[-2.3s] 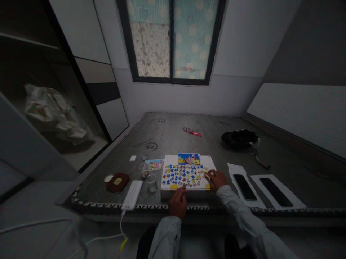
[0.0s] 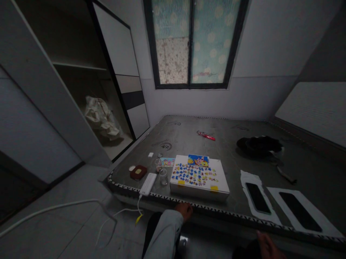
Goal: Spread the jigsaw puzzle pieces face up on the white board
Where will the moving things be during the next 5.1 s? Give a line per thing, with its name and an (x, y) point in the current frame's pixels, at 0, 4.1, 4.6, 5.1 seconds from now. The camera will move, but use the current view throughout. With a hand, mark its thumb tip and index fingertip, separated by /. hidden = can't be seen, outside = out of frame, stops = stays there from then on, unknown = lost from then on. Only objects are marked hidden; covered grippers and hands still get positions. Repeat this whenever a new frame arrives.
left hand: (189, 212)/(192, 213) (190, 204)/(190, 211) (190, 203)/(190, 211) (184, 192)/(186, 198)

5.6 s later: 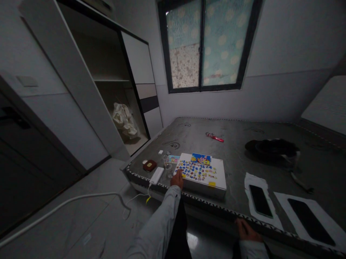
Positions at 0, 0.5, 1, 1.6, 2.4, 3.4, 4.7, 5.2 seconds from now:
small jigsaw puzzle piece: hidden hidden hidden (195, 179) (199, 177) (203, 177) (203, 175) hidden
left hand: (181, 173)/(183, 171) (180, 175)/(181, 169) (191, 179)/(194, 177) (192, 183)/(197, 178) (197, 183)/(200, 178) (200, 185)/(203, 178) (200, 185)/(202, 175) (202, 183)/(204, 179)
right hand: (239, 220)/(237, 224) (234, 226)/(231, 223) (233, 226)/(231, 224) stops

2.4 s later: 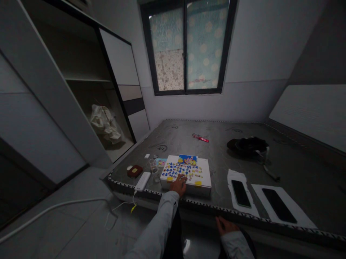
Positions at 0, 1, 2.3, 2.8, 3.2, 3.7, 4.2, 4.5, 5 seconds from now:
left hand: (184, 184)/(187, 178) (187, 186)/(190, 179) (186, 186)/(189, 176) (188, 184)/(191, 179) (192, 185)/(194, 176) (192, 185)/(193, 177) (197, 186)/(198, 177) (200, 187)/(201, 178) (201, 186)/(201, 177)

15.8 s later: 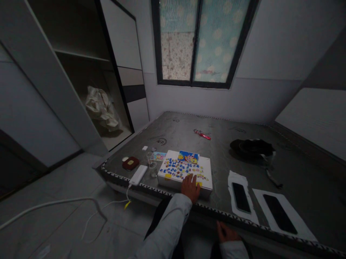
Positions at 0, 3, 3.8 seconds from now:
left hand: (198, 184)/(196, 176) (193, 179)/(192, 172) (192, 177)/(192, 168)

